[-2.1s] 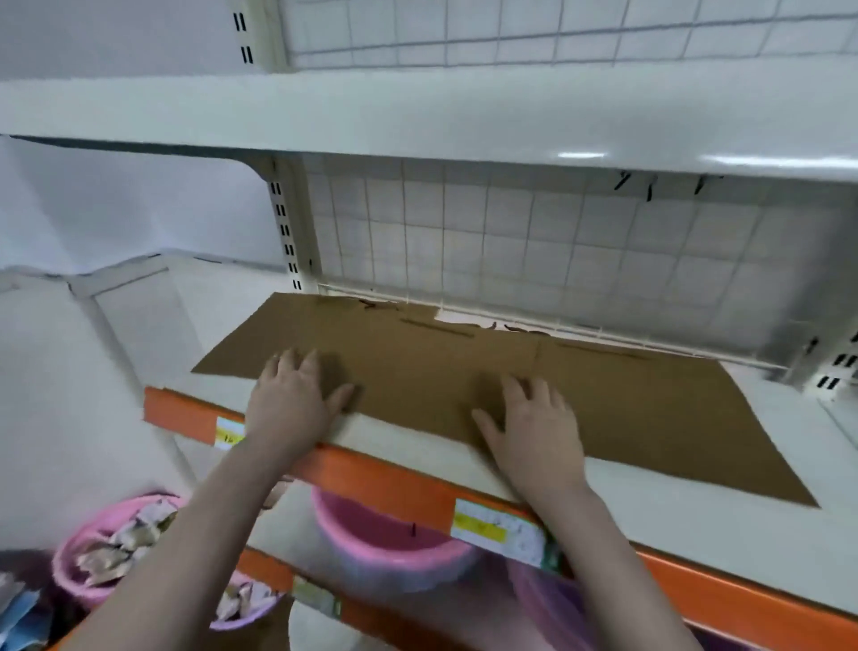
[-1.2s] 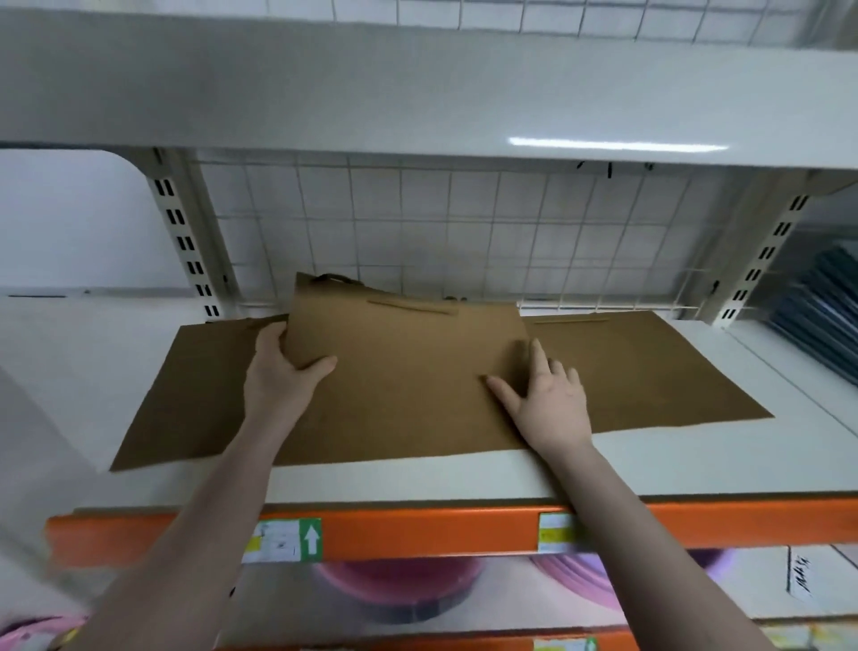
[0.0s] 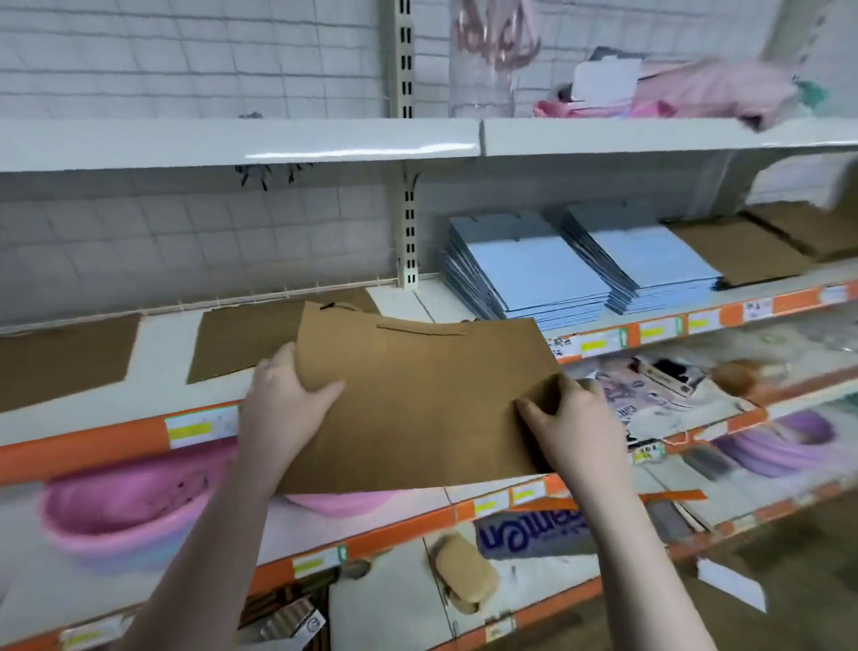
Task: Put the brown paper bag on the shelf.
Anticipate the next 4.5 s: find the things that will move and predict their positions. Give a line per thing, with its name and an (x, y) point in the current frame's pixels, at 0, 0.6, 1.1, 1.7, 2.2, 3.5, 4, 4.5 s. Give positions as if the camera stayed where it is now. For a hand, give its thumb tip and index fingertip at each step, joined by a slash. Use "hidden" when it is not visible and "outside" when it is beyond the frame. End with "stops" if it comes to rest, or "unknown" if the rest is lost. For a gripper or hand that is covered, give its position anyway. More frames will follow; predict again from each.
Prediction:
brown paper bag: (418, 400) (620, 335) (751, 291) outside outside (826, 221) (843, 216) (857, 216)
left hand: (342, 380)/(297, 346) (557, 302)/(516, 273) (704, 264)/(663, 243) (839, 253)/(790, 238) (827, 222)/(784, 211) (784, 225)/(760, 223) (793, 221)/(769, 214) (821, 256)/(803, 241)
right hand: (521, 395)/(553, 388) (710, 331)/(742, 334) (823, 287)/(845, 294) outside outside (839, 223)/(840, 223) (847, 221)/(846, 213) (844, 248)/(829, 236)

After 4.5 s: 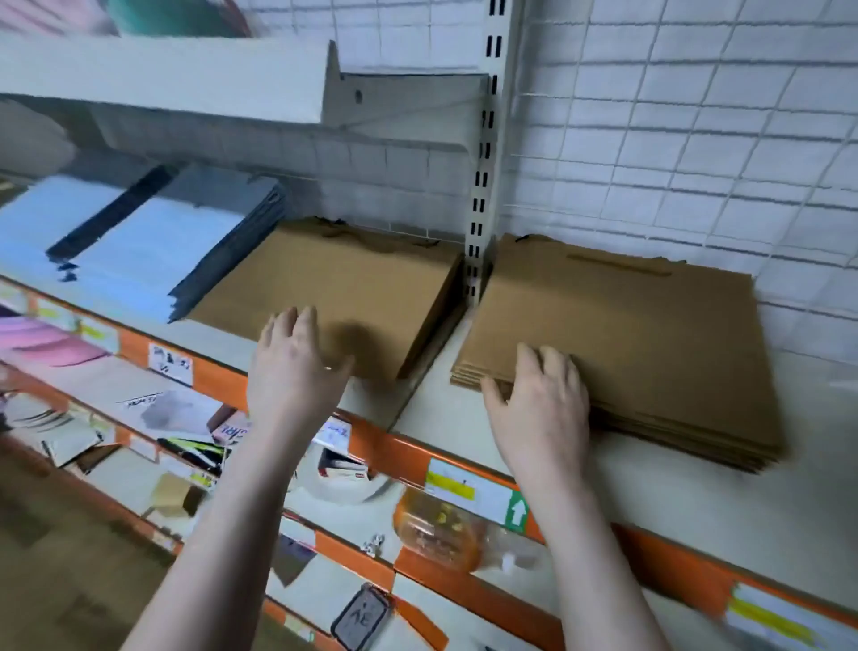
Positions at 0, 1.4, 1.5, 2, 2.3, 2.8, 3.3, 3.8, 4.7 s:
left hand: (345, 350)/(305, 303) outside outside outside outside outside outside outside outside
right hand: (488, 378)/(523, 349) outside outside outside outside outside outside outside outside

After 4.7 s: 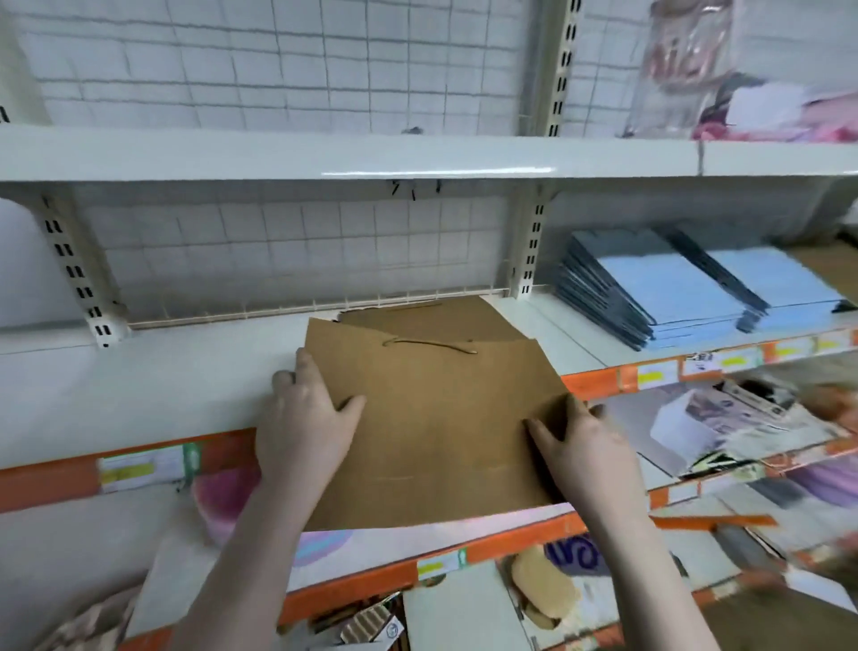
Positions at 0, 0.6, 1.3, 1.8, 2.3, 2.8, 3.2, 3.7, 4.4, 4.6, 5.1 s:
brown paper bag: (432, 427) (740, 400) outside outside outside (818, 275) (809, 281) (807, 279) (806, 269) stops
left hand: (361, 389)/(301, 346) (716, 353)/(654, 311) outside/(808, 252) outside outside/(825, 245) (819, 260)/(789, 249) (797, 259)/(769, 256) (798, 254)/(768, 246) (845, 265)/(820, 253) outside outside
right hand: (531, 410)/(564, 406) outside outside outside outside outside outside outside outside outside outside

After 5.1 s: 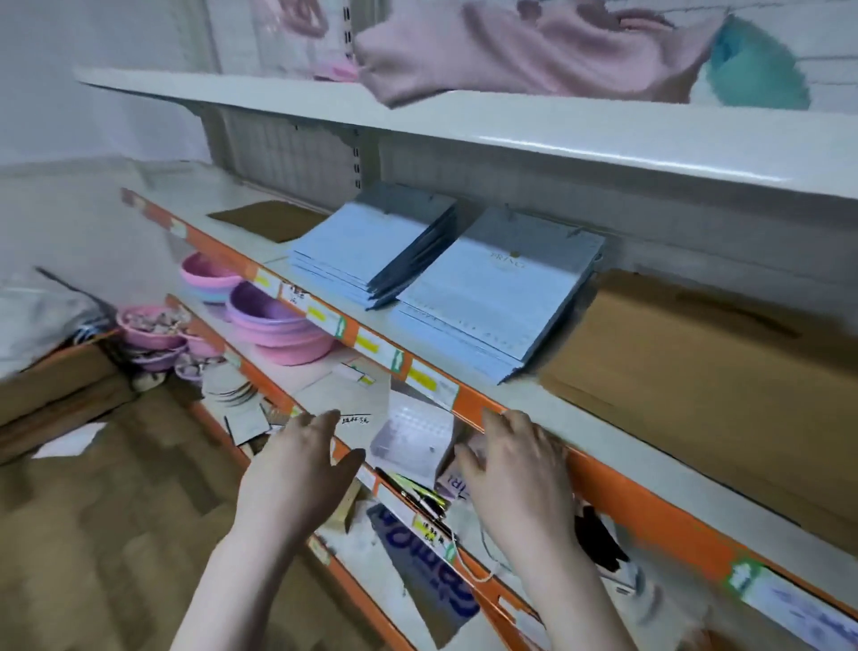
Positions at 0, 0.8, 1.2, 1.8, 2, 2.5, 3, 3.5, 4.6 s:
brown paper bag: (271, 219) (271, 219) (271, 219) (267, 214) (270, 217) (257, 207) (248, 214) (289, 302) outside
left hand: (366, 441)/(342, 401) (121, 298)/(112, 281) (197, 218)/(193, 201) (244, 209)/(240, 205) (248, 213)/(243, 206) (228, 196)/(231, 183) (220, 202)/(222, 193) (259, 271)/(272, 240) outside/(778, 389)
right hand: (457, 429)/(474, 401) (200, 284)/(224, 272) (250, 233)/(272, 226) (267, 226)/(298, 225) (270, 228)/(300, 229) (272, 225)/(301, 228) (265, 224)/(291, 234) (293, 341)/(335, 365) outside

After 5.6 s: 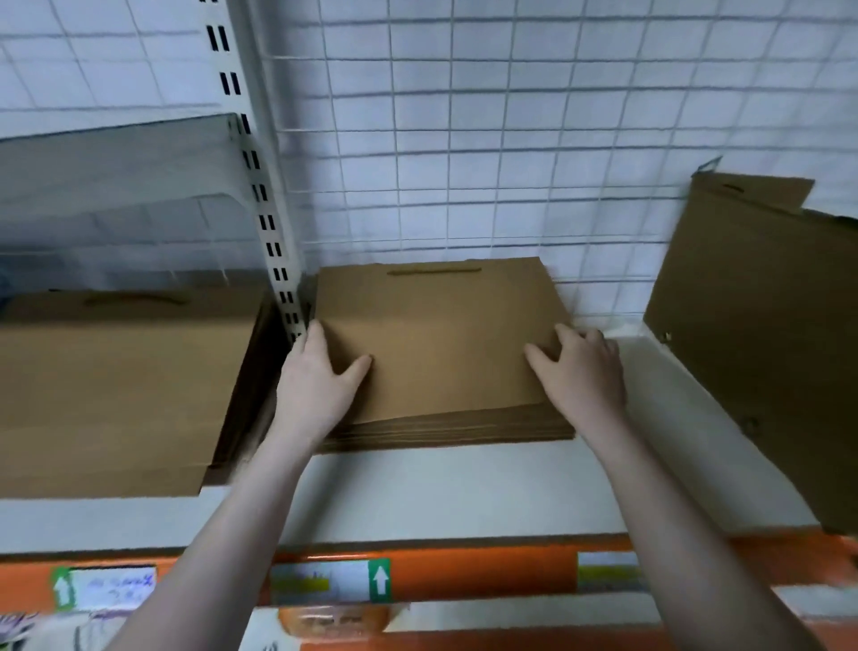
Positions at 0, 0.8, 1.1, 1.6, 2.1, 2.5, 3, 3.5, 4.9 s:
left hand: (366, 353)/(318, 328) (362, 355)/(319, 317) (371, 454)/(341, 367) (358, 453)/(358, 347) (365, 448)/(361, 336) (391, 411)/(355, 365) (378, 436)/(369, 341) (358, 449)/(294, 360) (341, 422)/(289, 354)
right hand: (531, 340)/(557, 332) (498, 373)/(521, 315) (502, 441)/(486, 344) (498, 439)/(473, 350) (506, 436)/(479, 344) (489, 416)/(478, 335) (498, 422)/(477, 341) (516, 429)/(556, 321) (523, 407)/(496, 338)

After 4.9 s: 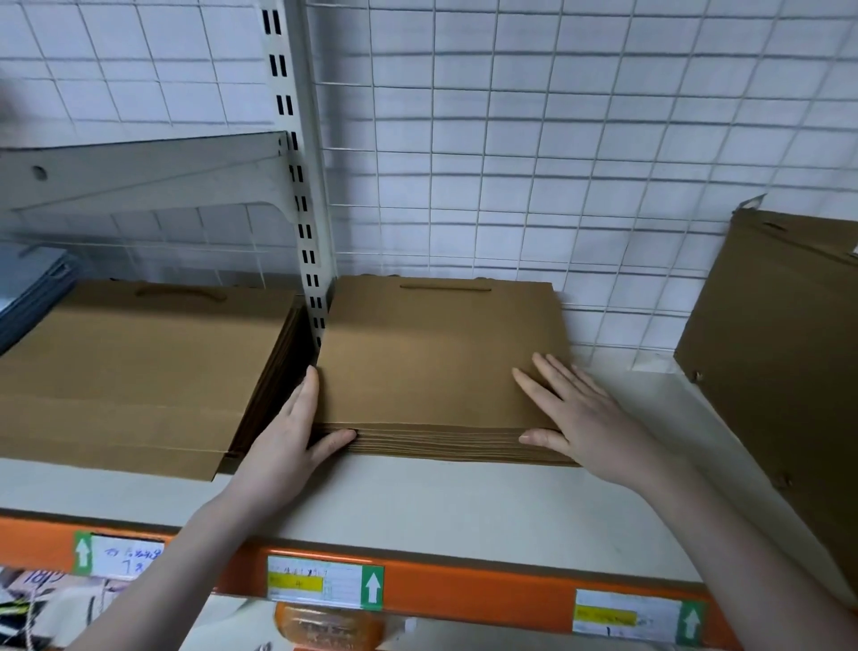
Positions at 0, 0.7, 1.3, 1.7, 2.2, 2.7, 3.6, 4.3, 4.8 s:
left hand: (353, 426)/(312, 355) (357, 434)/(313, 352) (355, 443)/(312, 351) (367, 446)/(319, 353) (368, 413)/(329, 345) (376, 411)/(338, 376) (393, 409)/(341, 378) (94, 476)/(47, 402) outside/(3, 430)
right hand: (532, 430)/(513, 360) (488, 448)/(482, 362) (501, 482)/(493, 387) (479, 458)/(475, 358) (479, 426)/(484, 356) (477, 433)/(480, 362) (472, 400)/(479, 363) (273, 423)/(323, 399) (106, 473)/(135, 380)

